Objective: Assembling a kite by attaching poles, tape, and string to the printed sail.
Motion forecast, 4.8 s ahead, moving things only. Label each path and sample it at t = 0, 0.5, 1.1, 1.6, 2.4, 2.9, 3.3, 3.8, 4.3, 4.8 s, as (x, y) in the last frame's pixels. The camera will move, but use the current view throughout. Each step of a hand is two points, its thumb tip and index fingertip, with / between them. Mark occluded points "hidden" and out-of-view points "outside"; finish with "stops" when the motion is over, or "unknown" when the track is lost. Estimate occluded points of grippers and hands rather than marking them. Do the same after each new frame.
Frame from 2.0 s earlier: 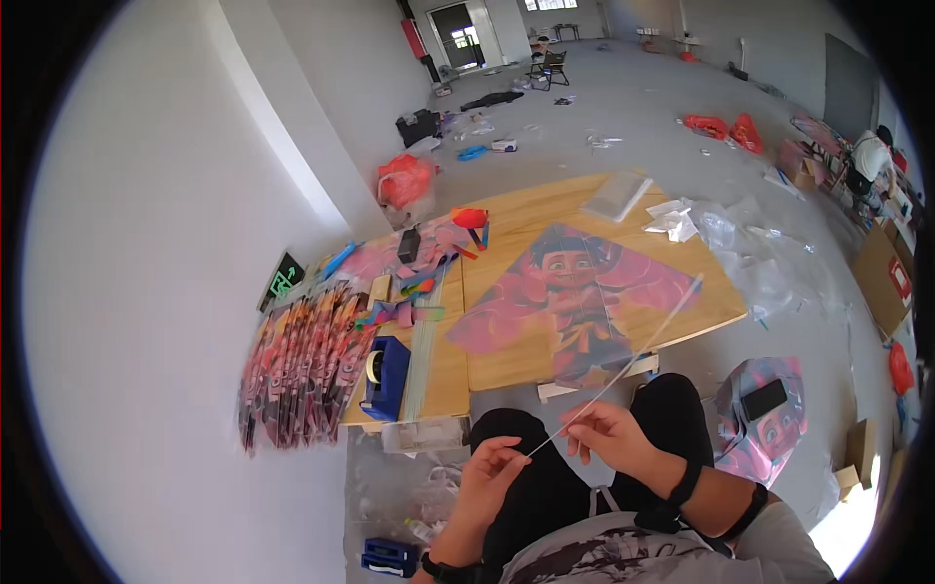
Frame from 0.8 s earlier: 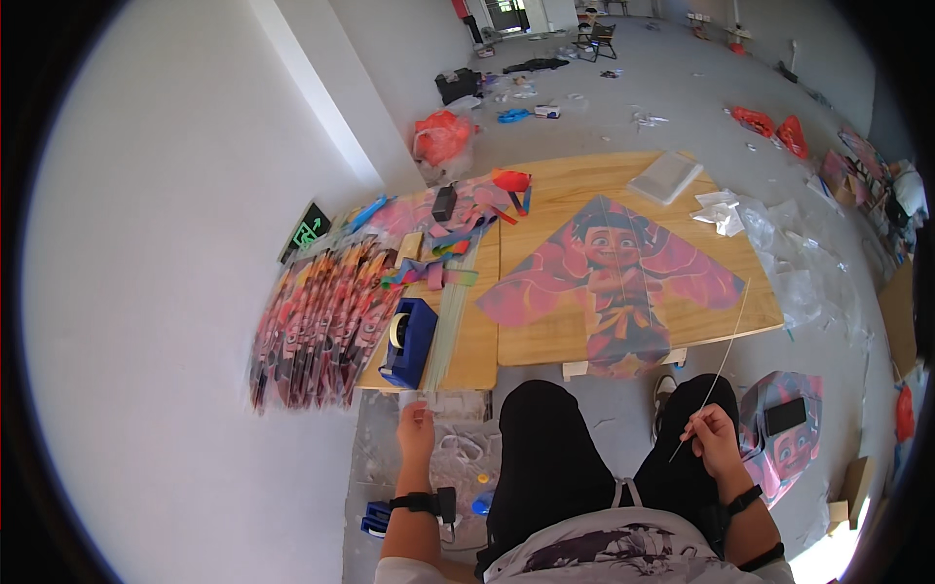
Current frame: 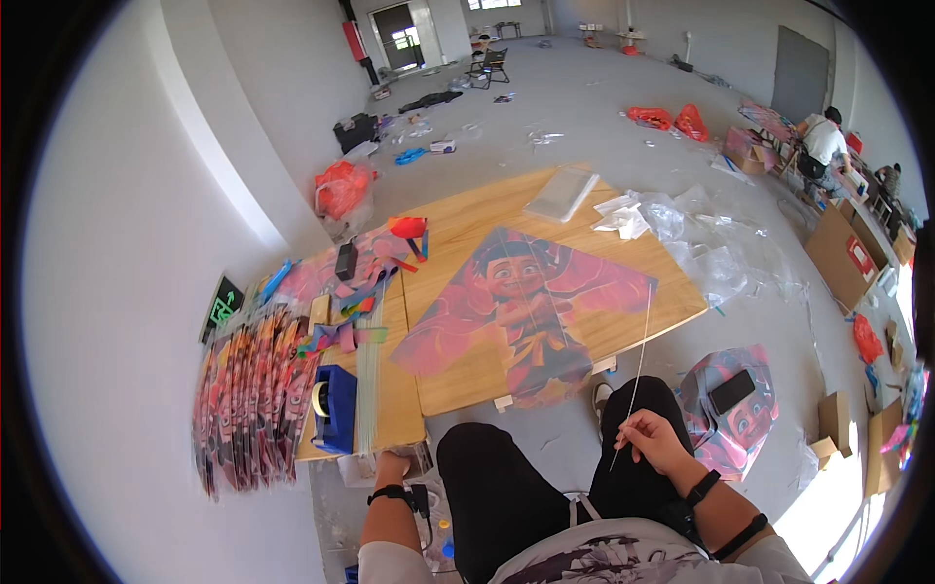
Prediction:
thin white kite rod: (638, 374) (632, 373) (641, 370) (624, 378) (630, 377) (706, 412) (734, 429) (733, 424) (726, 412) (745, 420)
left hand: (413, 453)/(396, 459) (410, 457)/(392, 454) (402, 468)/(399, 464) (388, 458)/(386, 457) (414, 448)/(407, 441) (543, 508)/(534, 487) (550, 509)/(541, 489) (553, 509)/(542, 493) (552, 501)/(549, 497) (559, 490)/(558, 480)
right hand: (626, 430)/(624, 430) (620, 433)/(619, 432) (624, 427)/(622, 427) (614, 433)/(612, 431) (615, 433)/(615, 433) (650, 457)/(653, 446) (640, 483)/(652, 471) (644, 484)/(652, 469) (639, 473)/(647, 459) (613, 481)/(621, 472)

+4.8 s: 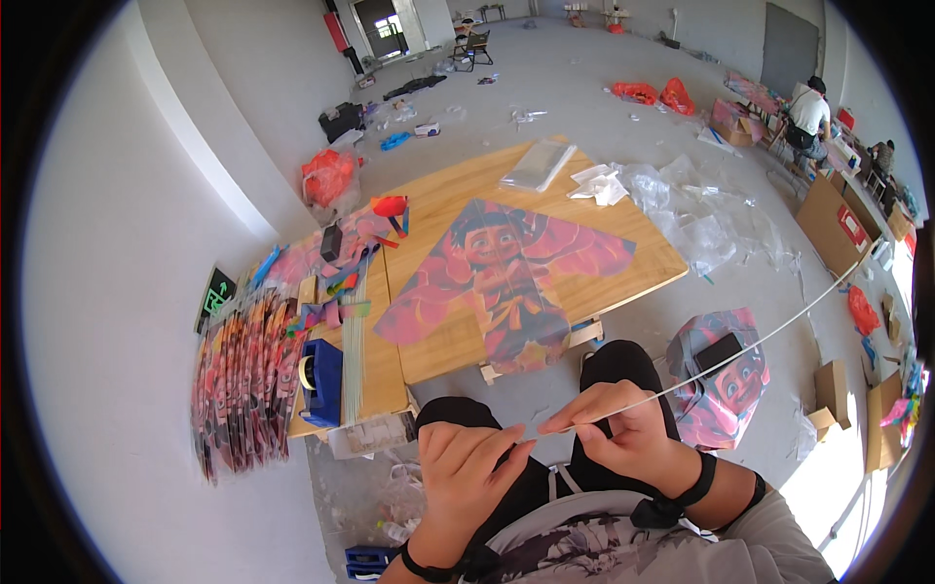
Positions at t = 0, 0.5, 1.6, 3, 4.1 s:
thin white kite rod: (713, 368) (613, 337) (532, 275) (496, 268) (474, 277)
left hand: (522, 446)/(516, 433) (537, 391)/(537, 374) (484, 313)/(482, 305) (465, 307)/(465, 308) (452, 306)/(450, 317)
right hand: (573, 433)/(577, 421) (546, 397)/(545, 390) (545, 295)/(539, 268) (487, 276)/(486, 284) (530, 285)/(526, 261)

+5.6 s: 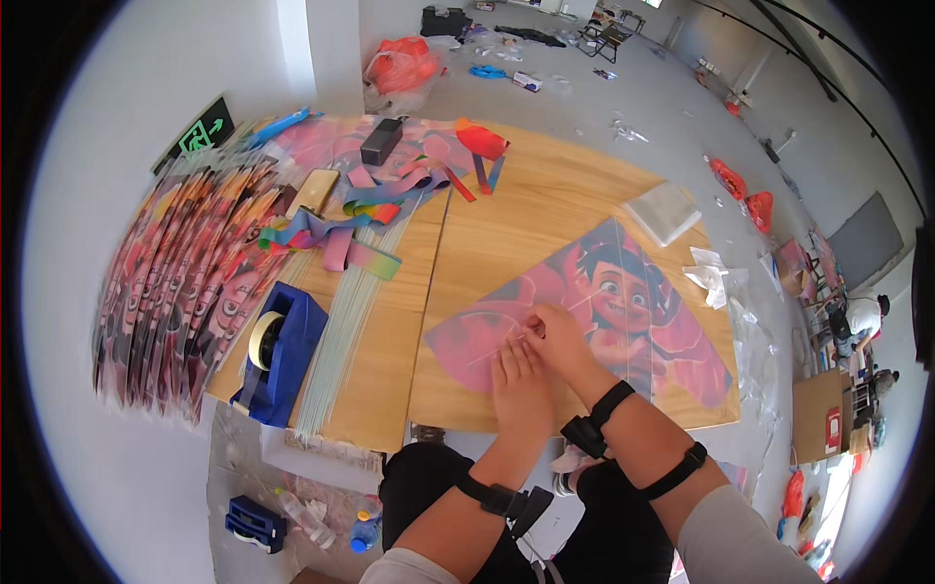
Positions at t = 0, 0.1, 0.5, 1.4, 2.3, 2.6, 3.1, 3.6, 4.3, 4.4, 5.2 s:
thin white kite rod: (548, 317) (547, 318) (541, 322) (515, 309) (508, 298) (507, 300) (508, 299) (514, 296) (520, 289) stops
left hand: (536, 378)/(522, 341) (537, 380)/(523, 341) (537, 378)/(522, 343) (518, 359)/(504, 320) (517, 350)/(499, 315) (517, 355)/(497, 314) stops
right hand: (528, 329)/(531, 322) (529, 328)/(531, 322) (528, 331)/(532, 323) (516, 313)/(524, 309) (513, 305)/(520, 306) (511, 311)/(517, 310) (508, 311)/(515, 312) (536, 288)/(540, 290) (555, 280)/(559, 280) stops

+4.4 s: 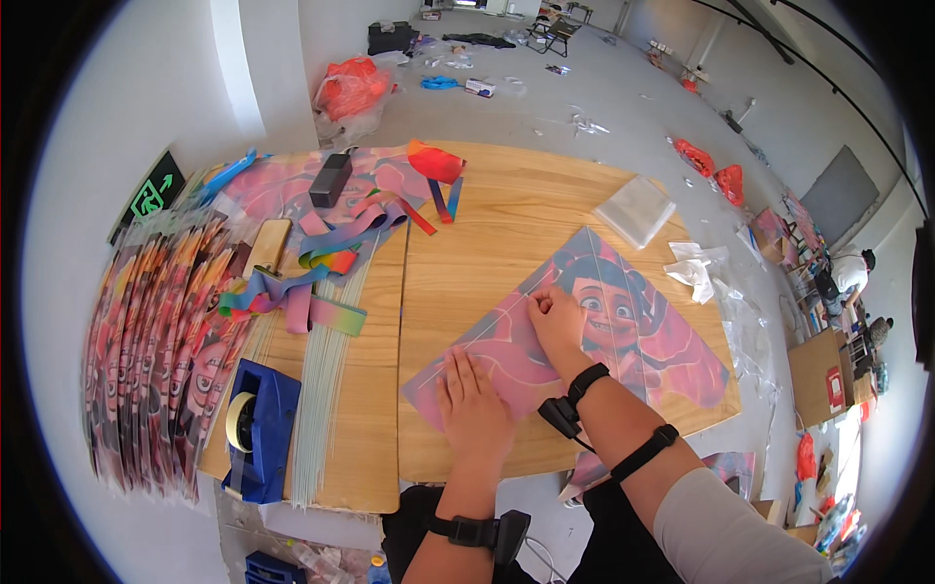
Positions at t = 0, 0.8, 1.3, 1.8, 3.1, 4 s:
right hand: (531, 303)/(535, 303) (530, 304)/(532, 304) (529, 304)/(533, 304) (529, 306)/(532, 304) (527, 305)/(531, 303) (552, 288)/(549, 294)

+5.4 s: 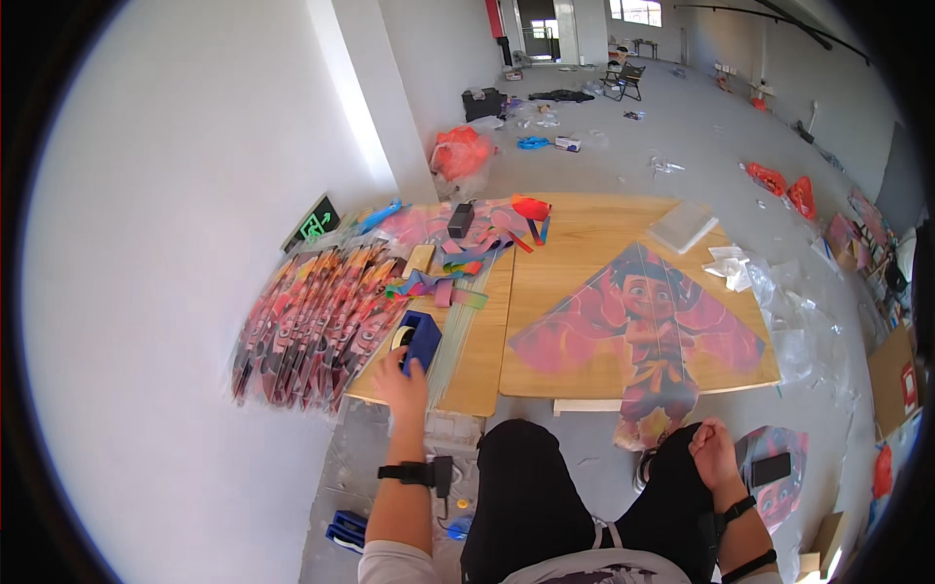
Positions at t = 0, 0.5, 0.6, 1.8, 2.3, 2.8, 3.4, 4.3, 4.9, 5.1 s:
strip of clear tape: hidden hidden hidden (344, 484) (354, 476) (369, 478) (500, 394) (682, 400) (633, 307) (606, 296)
left hand: (412, 361)/(401, 350) (375, 348)/(395, 373) (361, 351)/(383, 373) (307, 540)/(330, 553) (323, 548)/(329, 553) (347, 549)/(350, 550) (445, 495)/(444, 490) (534, 474)/(532, 463) (524, 375)/(517, 375) (513, 352)/(508, 354)
right hand: (718, 423)/(706, 424) (709, 423)/(700, 425) (702, 420)/(693, 422) (546, 421)/(542, 425) (394, 394)/(395, 403) (393, 400)/(401, 407) (574, 295)/(570, 289) (779, 345)/(780, 342) (732, 253)/(732, 251) (696, 244)/(696, 243)

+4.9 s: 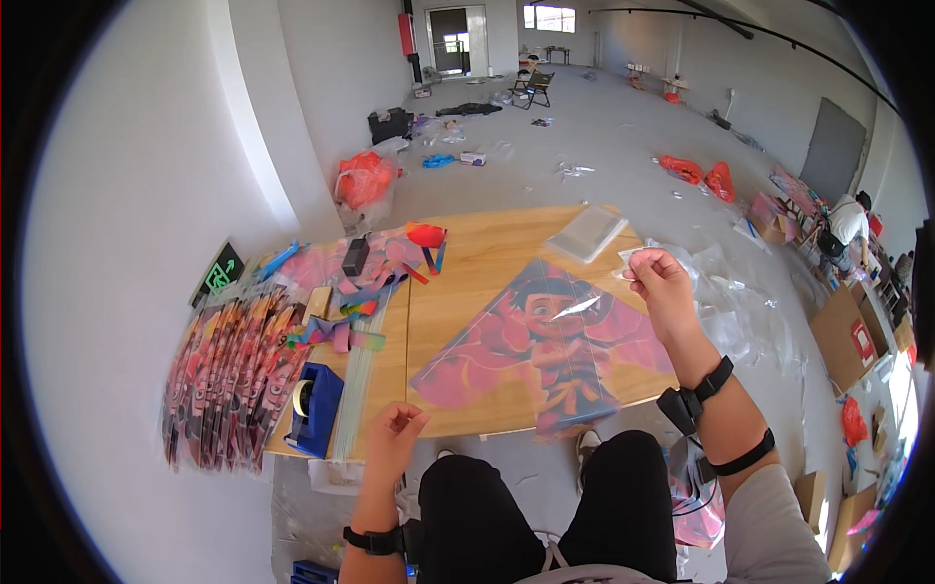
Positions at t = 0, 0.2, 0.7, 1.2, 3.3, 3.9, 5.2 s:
strip of clear tape: (526, 336) (500, 324) (478, 322) (479, 324) (475, 324) (475, 327) (472, 332)
left hand: (424, 418)/(417, 418) (412, 392)/(408, 395) (416, 385)/(410, 385) (420, 382)/(416, 382) (423, 390)/(411, 376) (413, 387)/(402, 377) (416, 391)/(397, 375)
right hand: (636, 261)/(636, 258) (596, 254)/(597, 253) (551, 253)/(553, 254) (546, 257)/(548, 258) (543, 262)/(546, 264) (535, 265)/(537, 265) (526, 281)/(530, 281)

